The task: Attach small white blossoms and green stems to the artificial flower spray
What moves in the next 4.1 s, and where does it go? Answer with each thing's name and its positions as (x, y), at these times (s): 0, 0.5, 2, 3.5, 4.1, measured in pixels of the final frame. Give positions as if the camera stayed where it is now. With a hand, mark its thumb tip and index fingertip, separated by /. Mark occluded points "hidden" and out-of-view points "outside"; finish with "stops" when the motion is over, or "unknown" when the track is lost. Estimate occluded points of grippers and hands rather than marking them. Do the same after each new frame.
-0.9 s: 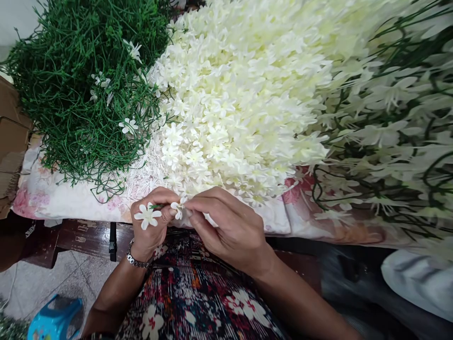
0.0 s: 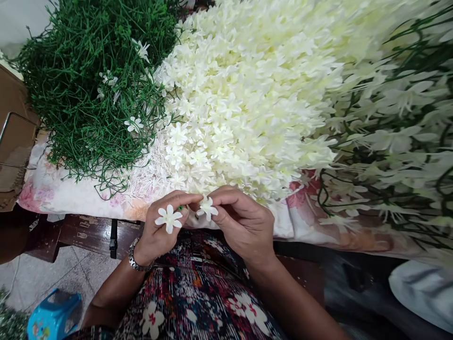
green sprig with white blossom: (171, 217) (182, 219) (192, 224) (184, 223) (186, 223)
small white blossom: (207, 209) (208, 212) (198, 210) (198, 215) (194, 212)
left hand: (191, 210)/(205, 198) (191, 217)/(198, 211) (184, 220)/(196, 220) (189, 219)/(197, 218) (184, 220)/(193, 220)
right hand: (210, 207)/(208, 206) (216, 218)/(210, 215) (205, 213)/(201, 214) (208, 216)/(199, 215) (202, 214)/(194, 213)

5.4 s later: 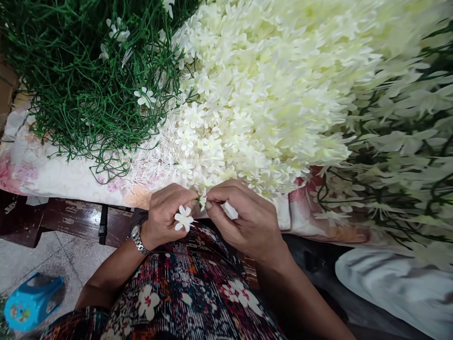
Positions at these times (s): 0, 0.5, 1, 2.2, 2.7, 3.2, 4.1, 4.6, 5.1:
green sprig with white blossom: (186, 216) (186, 212) (188, 214) (182, 195) (190, 201) (199, 205) (206, 196) hidden hidden
small white blossom: (203, 200) (200, 197) (198, 198) (203, 200) (216, 196) (209, 195) (206, 191) hidden hidden
left hand: (194, 205)/(201, 201) (191, 205)/(199, 200) (192, 207)/(199, 207) (196, 200)/(198, 204) (196, 205)/(200, 190) (189, 195)/(193, 209) (201, 193)/(206, 195) (185, 184)/(188, 172) (163, 183)/(173, 175)
right hand: (211, 204)/(206, 203) (207, 200)/(203, 201) (205, 201)/(199, 202) (211, 201)/(204, 201) (224, 200)/(220, 201) (233, 202)/(234, 182) (216, 194)/(210, 196) unknown

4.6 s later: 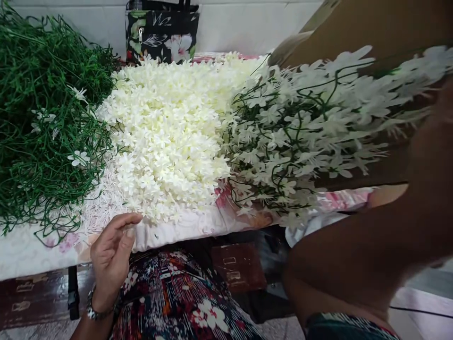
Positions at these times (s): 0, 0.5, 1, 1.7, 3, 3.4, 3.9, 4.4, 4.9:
branched green plastic stem: hidden hidden hidden (71, 234) (110, 233) (139, 243) (135, 250) (131, 258) (108, 269)
left hand: (131, 229)/(133, 216) (116, 231)/(122, 222) (96, 235)/(101, 230) (64, 239)/(70, 230) (97, 244)/(98, 231) (133, 250)/(144, 224) (150, 261)/(165, 255) (128, 246)/(139, 236) (118, 258)/(126, 261)

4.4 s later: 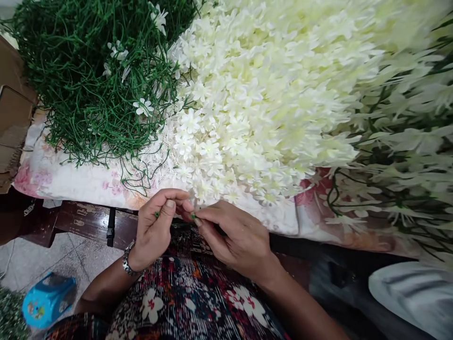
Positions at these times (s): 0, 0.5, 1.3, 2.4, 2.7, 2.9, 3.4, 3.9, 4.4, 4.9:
branched green plastic stem: (177, 214) (151, 217) (170, 204) (180, 195) (184, 195) (181, 191) (163, 187) (171, 196) (181, 201) (191, 201)
small white blossom: hidden hidden hidden hidden (205, 188) (202, 190) (186, 187) (201, 198) (209, 200) (234, 204)
thin white stamen: hidden hidden (254, 194) (249, 199) (219, 196) (205, 199) (220, 199) (206, 198) (212, 199) hidden
left hand: (176, 202)/(190, 197) (162, 210)/(168, 216) (185, 200)/(191, 197) (199, 187)/(203, 186) (199, 187)/(205, 185) (199, 185)/(203, 185) (188, 184)/(189, 182) (202, 197)/(202, 192) (208, 202)/(212, 195) (210, 200)/(220, 184)
right hand: (202, 224)/(194, 216) (185, 204)/(178, 199) (248, 201)/(251, 195) (242, 203)/(242, 198) (224, 205)/(223, 201) (212, 205)/(204, 202) (227, 205)/(225, 200) (208, 204)/(207, 198) (214, 206)/(214, 199) (237, 205)/(242, 206)

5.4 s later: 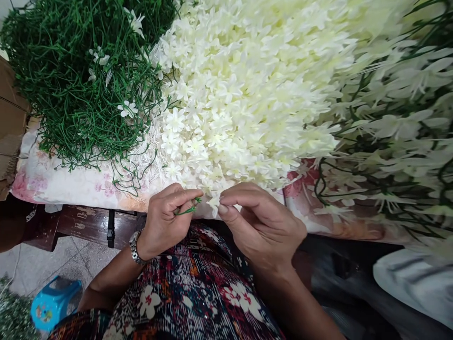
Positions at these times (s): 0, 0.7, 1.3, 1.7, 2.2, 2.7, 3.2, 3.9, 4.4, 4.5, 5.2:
branched green plastic stem: (188, 207) (194, 214) (197, 210) (197, 209) (199, 210) (198, 211) (188, 205) (191, 209) stops
small white blossom: (214, 201) (206, 205) (204, 203) (202, 200) (201, 199) (199, 201) (197, 199) stops
left hand: (193, 203)/(210, 194) (195, 206)/(206, 201) (191, 204)/(202, 205) (189, 204)/(198, 207) (189, 205)/(196, 208) (189, 204)/(196, 209) (188, 202)/(195, 208) (188, 202)/(194, 211) (187, 204)/(191, 211) (186, 203)/(193, 211) (189, 202)/(195, 207)
right hand: (220, 206)/(221, 205) (212, 211)/(209, 205) (211, 205)/(207, 202) (208, 204)/(204, 202) (208, 203)/(203, 202) (206, 205)/(201, 204) (205, 207)/(197, 203) (202, 206)/(197, 207) stops

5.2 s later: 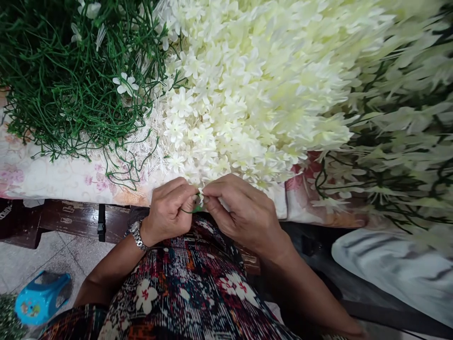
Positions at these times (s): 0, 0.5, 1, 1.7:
branched green plastic stem: (197, 204) (199, 210) (201, 214) (206, 199)
small white blossom: (200, 194) (205, 195) (208, 194) (211, 187)
left hand: (194, 196)/(200, 201) (191, 199)/(204, 191) (196, 200)/(208, 189) (196, 194)/(208, 193)
right hand: (209, 198)/(204, 199) (211, 205)/(210, 201) (214, 201)/(211, 200) (224, 194)/(216, 196)

